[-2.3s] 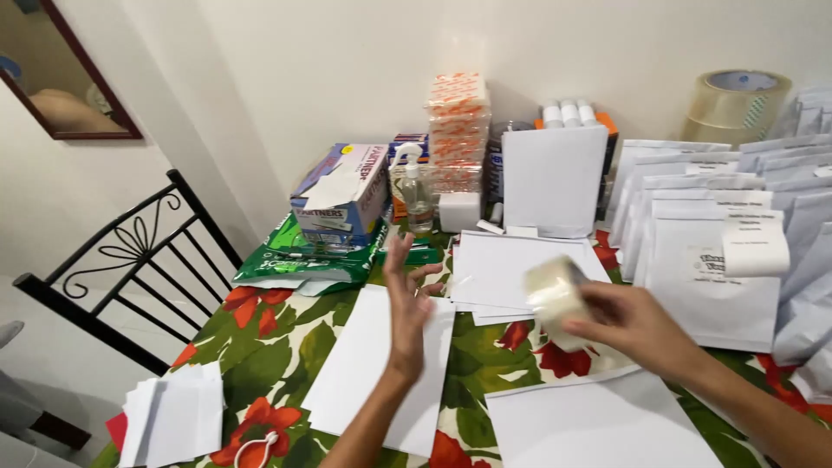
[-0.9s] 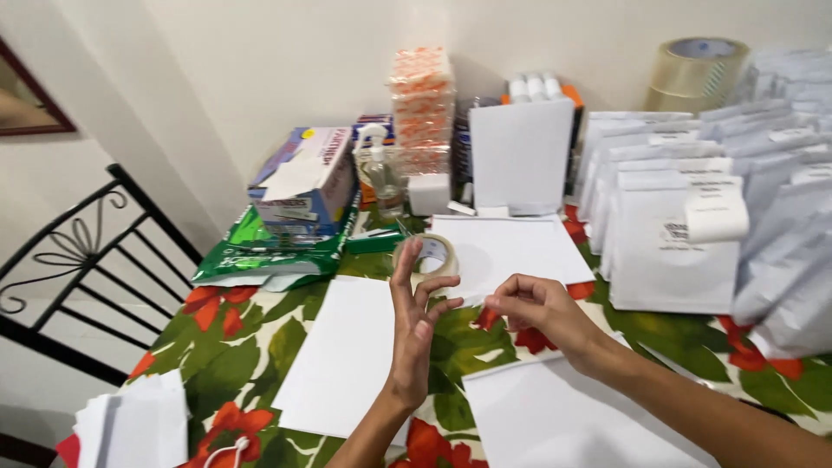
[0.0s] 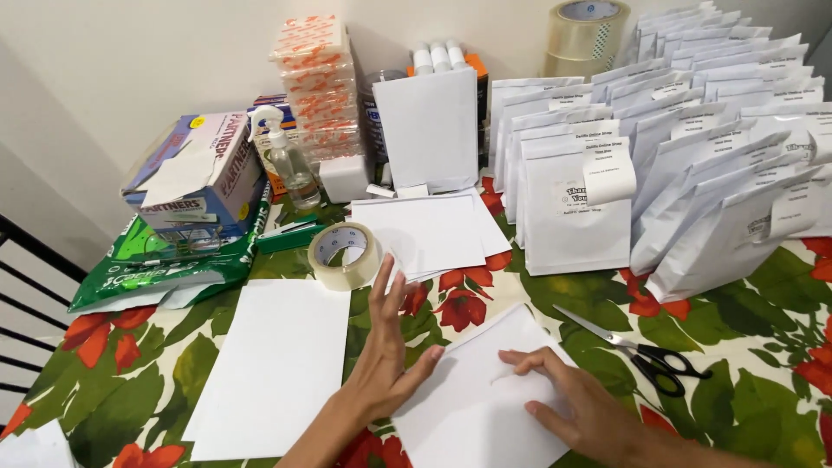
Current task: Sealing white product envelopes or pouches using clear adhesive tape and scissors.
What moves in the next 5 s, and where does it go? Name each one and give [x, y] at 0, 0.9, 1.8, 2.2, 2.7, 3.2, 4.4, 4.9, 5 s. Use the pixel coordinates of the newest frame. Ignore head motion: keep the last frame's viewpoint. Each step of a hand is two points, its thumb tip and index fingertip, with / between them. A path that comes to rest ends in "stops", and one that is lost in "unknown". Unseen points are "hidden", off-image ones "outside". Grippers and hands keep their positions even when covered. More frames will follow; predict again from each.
white paper envelope: [487, 403] [495, 409] [502, 391] [500, 388] [502, 393] [502, 395] stops
left hand: [443, 342]/[401, 271] [456, 363]/[422, 290] [454, 343]/[433, 278] [455, 357]/[438, 279] [455, 355]/[436, 280] [454, 355]/[437, 280] [453, 356]/[437, 287] stops
right hand: [528, 405]/[520, 380] [460, 309]/[466, 315] [453, 310]/[474, 322] [453, 317]/[479, 321] [454, 328]/[473, 325] [450, 331]/[473, 326] [461, 300]/[492, 311] [452, 342]/[486, 324] [451, 340]/[487, 323]

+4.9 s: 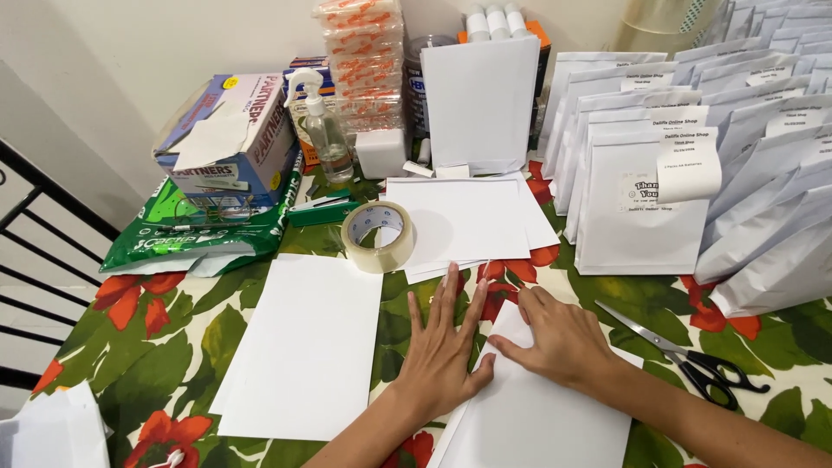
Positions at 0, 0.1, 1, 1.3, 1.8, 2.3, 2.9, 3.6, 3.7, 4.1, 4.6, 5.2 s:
white paper envelope: [539, 406] [541, 405] [545, 382] [545, 382] [545, 382] [545, 382] [545, 382] [546, 383] [546, 384] [547, 385] [546, 389] [550, 379]
left hand: [495, 352]/[487, 281] [497, 352]/[486, 282] [445, 315]/[413, 250] [468, 322]/[427, 255] [481, 337]/[437, 262] [489, 348]/[455, 272] [489, 353]/[455, 276] stops
right hand: [492, 339]/[530, 323] [491, 337]/[532, 322] [506, 289]/[489, 276] [508, 292]/[505, 295] [521, 293]/[523, 300] [492, 311]/[514, 319] [487, 315]/[514, 324] [483, 338]/[509, 324] [484, 338]/[510, 323] [492, 320]/[525, 295] [506, 352]/[520, 295] [540, 288]/[540, 274]

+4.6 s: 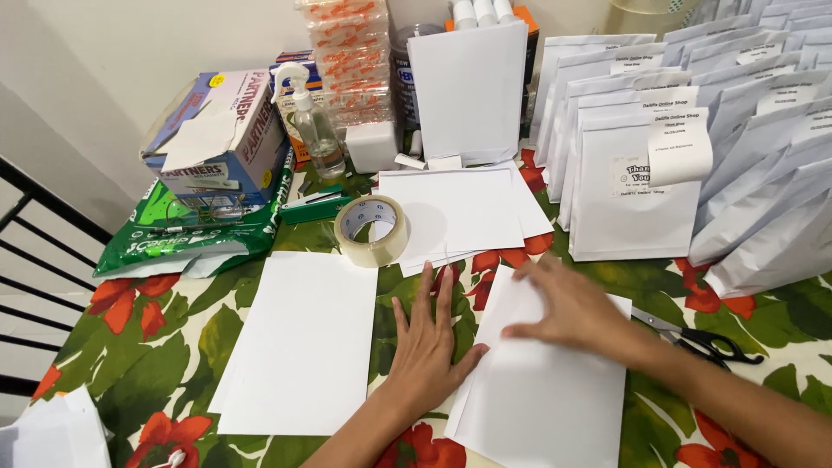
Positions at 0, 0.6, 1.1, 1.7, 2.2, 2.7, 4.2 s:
white paper envelope: [542, 373] [546, 364] [535, 357] [535, 357] [535, 357] [532, 355] [516, 340]
left hand: [488, 344]/[449, 271] [484, 345]/[449, 269] [414, 313]/[441, 268] [403, 307]/[455, 279] [463, 332]/[461, 287] [465, 340]/[430, 266] [459, 300]/[424, 247]
right hand: [502, 339]/[514, 282] [534, 274]/[533, 260] [480, 286]/[468, 279] [468, 290]/[459, 315] [515, 270]/[519, 279] [516, 337]/[530, 348] [530, 307]/[526, 331]

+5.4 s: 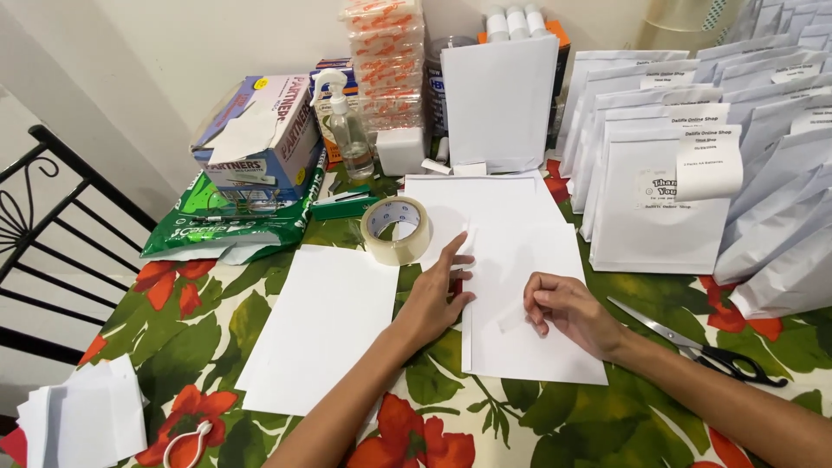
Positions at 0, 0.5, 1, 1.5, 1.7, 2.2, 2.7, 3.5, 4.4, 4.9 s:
left hand: [468, 296]/[461, 234] [473, 330]/[465, 247] [474, 338]/[459, 238] [473, 337]/[458, 237] [473, 339]/[459, 240] [476, 339]/[461, 237] [476, 338]/[460, 240] [480, 327]/[462, 241] [479, 314]/[456, 245] [470, 353]/[469, 298]
right hand: [537, 294]/[526, 307] [484, 292]/[490, 290] [466, 297]/[472, 293] [464, 301]/[470, 297] [468, 303]/[474, 299] [466, 308]/[474, 295] [470, 292]/[475, 257] [489, 303]/[486, 273] [550, 248]/[548, 246] [491, 323]/[495, 330]

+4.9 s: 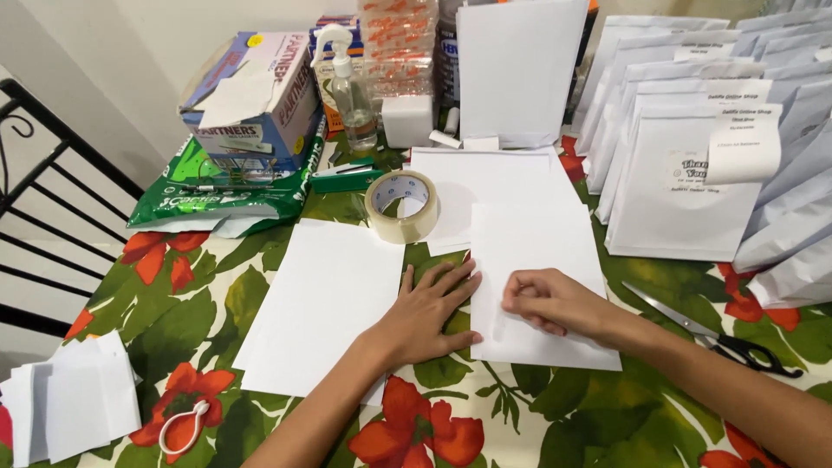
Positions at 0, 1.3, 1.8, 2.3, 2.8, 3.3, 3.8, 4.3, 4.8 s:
left hand: [482, 337]/[480, 280] [470, 356]/[481, 278] [488, 354]/[480, 279] [491, 357]/[480, 278] [490, 366]/[481, 277] [489, 378]/[481, 277] [497, 360]/[480, 279] [496, 343]/[480, 277] [499, 311]/[478, 262]
right hand: [504, 307]/[508, 314] [476, 344]/[485, 327] [477, 341]/[492, 313] [473, 300]/[496, 297] [483, 352]/[500, 308] [486, 347]/[500, 307] [494, 367]/[497, 309] [485, 352]/[495, 305] [496, 373]/[496, 309]

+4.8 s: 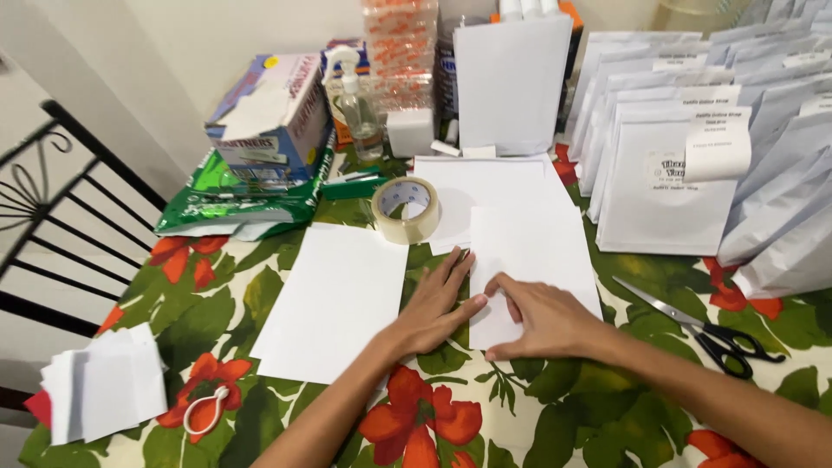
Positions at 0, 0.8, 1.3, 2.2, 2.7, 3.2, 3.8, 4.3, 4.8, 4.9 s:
clear tape roll: [406, 209] [406, 209] [406, 209] [395, 201] [396, 201] [397, 201] [378, 204] [378, 204] [378, 204] [388, 201]
white paper envelope: [533, 277] [496, 277] [324, 317] [313, 310] stops
white paper envelope: [481, 186] [481, 186] [481, 186] [478, 196] [486, 191] [531, 129] [551, 163] [596, 332] [557, 334] [557, 334]
left hand: [492, 297]/[476, 258] [433, 230]/[427, 222] [287, 264]/[267, 247] [412, 226]/[415, 216] [415, 229]/[413, 208] [415, 234]/[415, 207] [450, 184]/[425, 141] [504, 325]/[466, 347] [499, 346]/[506, 317] [524, 344]/[531, 308]
right hand: [494, 360]/[493, 302] [539, 402]/[526, 379] [528, 218]/[525, 208] [491, 148]/[493, 151] [503, 137]/[504, 136] [538, 53]/[534, 50] [566, 110]/[549, 105] [583, 229]/[567, 237] [438, 246]/[415, 214] [429, 239]/[403, 214]

